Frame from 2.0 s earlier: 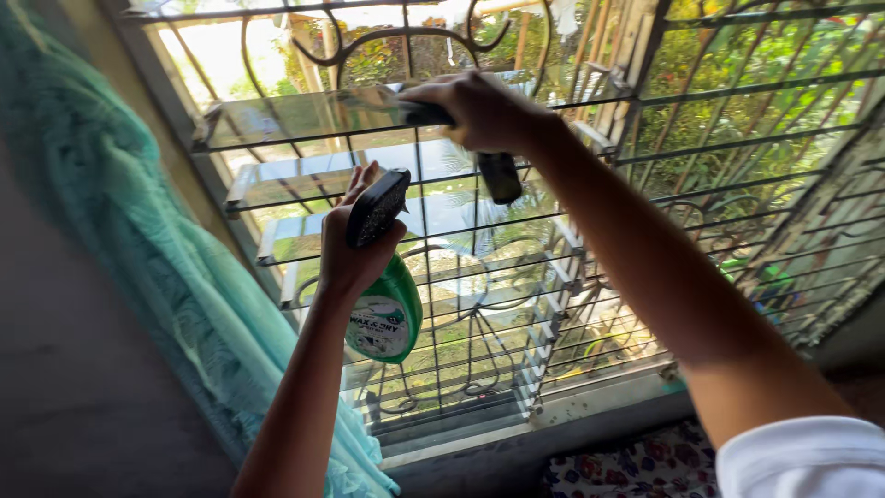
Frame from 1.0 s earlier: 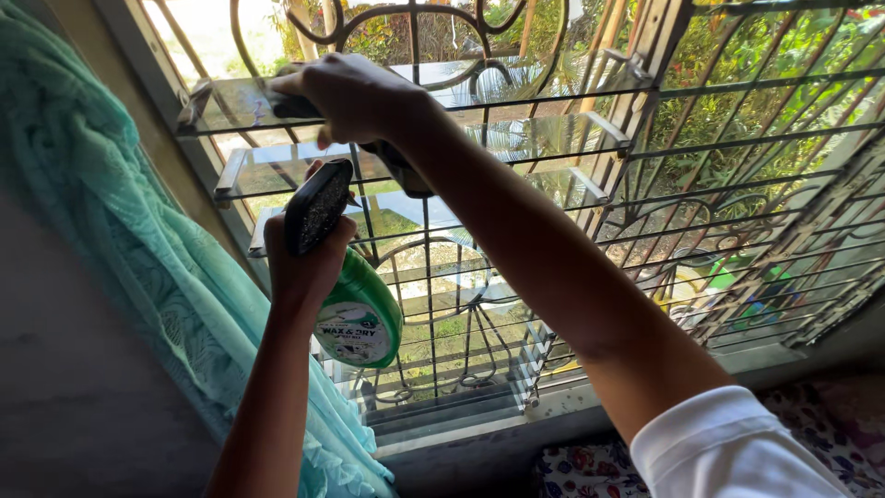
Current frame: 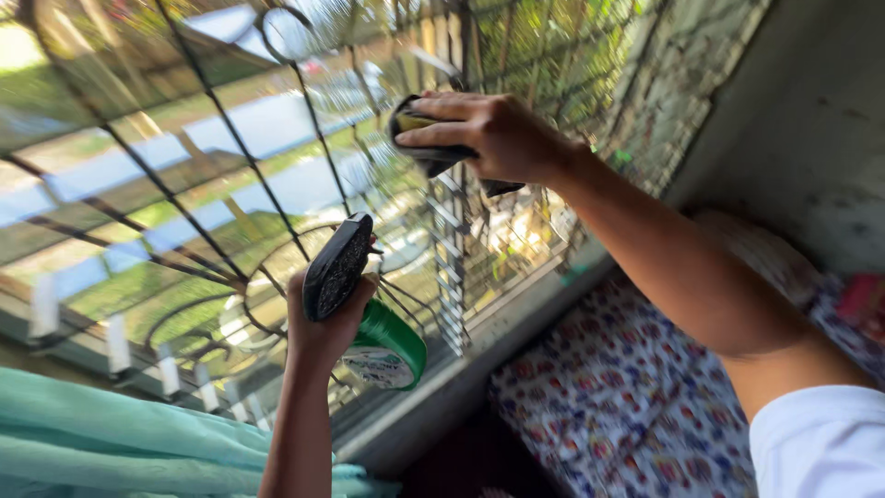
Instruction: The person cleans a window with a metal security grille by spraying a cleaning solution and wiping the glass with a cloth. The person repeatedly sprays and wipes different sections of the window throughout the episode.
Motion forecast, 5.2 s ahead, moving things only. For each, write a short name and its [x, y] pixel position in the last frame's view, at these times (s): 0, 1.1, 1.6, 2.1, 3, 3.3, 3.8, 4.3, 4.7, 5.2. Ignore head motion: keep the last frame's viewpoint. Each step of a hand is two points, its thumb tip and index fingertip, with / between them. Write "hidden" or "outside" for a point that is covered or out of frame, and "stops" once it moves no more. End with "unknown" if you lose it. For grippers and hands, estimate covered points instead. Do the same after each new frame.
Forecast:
green spray bottle: [378, 336] [520, 233] [589, 207] [576, 183] [540, 197] [543, 199] [563, 188] [577, 235] [594, 256] [587, 256]
dark cleaning cloth: [436, 152] [662, 165] [650, 136] [641, 113] [629, 129] [626, 139] [601, 141] [608, 171] [605, 202] [602, 208]
louvered glass window panel: [539, 83] [539, 83] [539, 83] [544, 46] [518, 64] [497, 76] [478, 67] [487, 94] [489, 103] [465, 120]
left hand: [371, 276]/[367, 251] [538, 160]/[532, 150] [600, 130]/[593, 129] [578, 106]/[569, 101] [533, 126]/[522, 117] [534, 126]/[522, 115] [558, 110]/[546, 98] [571, 170]/[560, 159] [588, 195]/[578, 182] [580, 194]/[569, 180]
right hand: [452, 143]/[403, 138] [608, 101]/[623, 102] [580, 72]/[575, 58] [586, 109]/[586, 114] [596, 139]/[592, 136] [587, 146]/[584, 146] [570, 117]/[594, 106] [579, 147]/[600, 140] [578, 174]/[590, 169] [564, 177]/[577, 173]

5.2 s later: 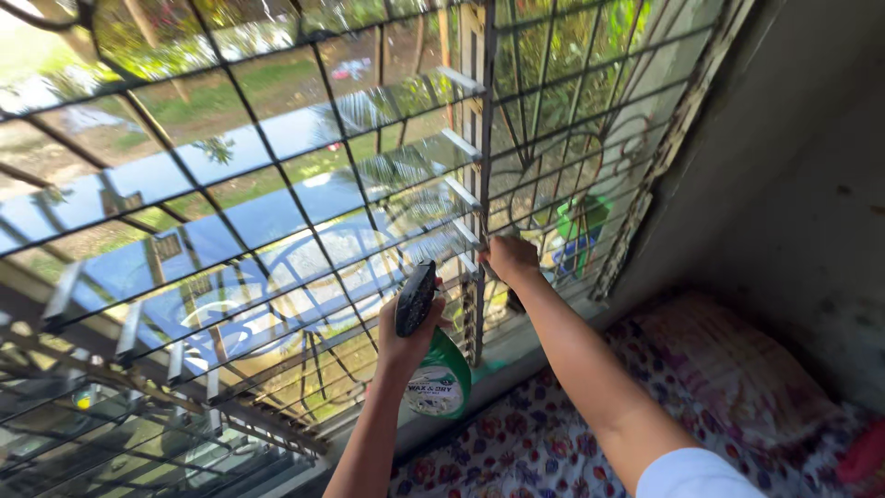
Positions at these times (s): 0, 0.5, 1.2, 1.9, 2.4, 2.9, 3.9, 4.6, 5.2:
green spray bottle: [437, 371] [394, 285] [338, 233] [312, 185] [302, 134] [203, 162] [71, 188] [293, 121] [185, 138]
dark cleaning cloth: [513, 297] [506, 200] outside [425, 54] [420, 123] [378, 115] [140, 63] outside outside
louvered glass window panel: [311, 208] [247, 192] stops
left hand: [441, 300]/[438, 281] [403, 185]/[402, 176] [345, 112]/[345, 96] [322, 33]/[316, 15] outside outside outside outside outside
right hand: [478, 259]/[494, 256] [527, 160]/[508, 172] outside [391, 51]/[407, 2] [367, 53]/[387, 52] [335, 46]/[355, 52] outside outside outside

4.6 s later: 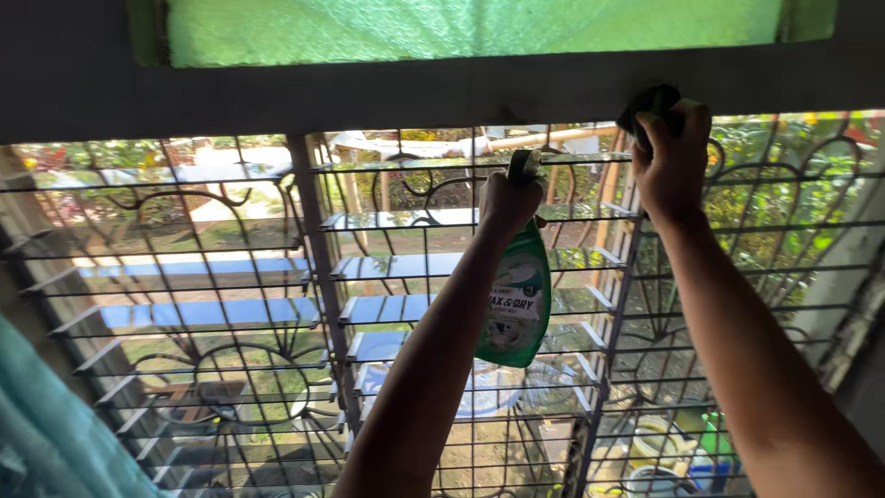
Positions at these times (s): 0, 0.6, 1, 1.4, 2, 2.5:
green spray bottle: [516, 289] [448, 289] [436, 290] [434, 286] [440, 288] [444, 291]
dark cleaning cloth: [650, 111] [607, 132] [613, 194] [484, 199] [618, 190] [631, 198]
left hand: [537, 181]/[527, 193] [480, 194]/[479, 158] [465, 201]/[463, 164] [449, 193]/[443, 166] [454, 192]/[447, 150] [458, 196]/[450, 157]
right hand: [640, 144]/[643, 121] [591, 164]/[588, 147] [570, 141]/[577, 153] [439, 161]/[433, 157] [585, 147]/[599, 153] [598, 150]/[608, 157]

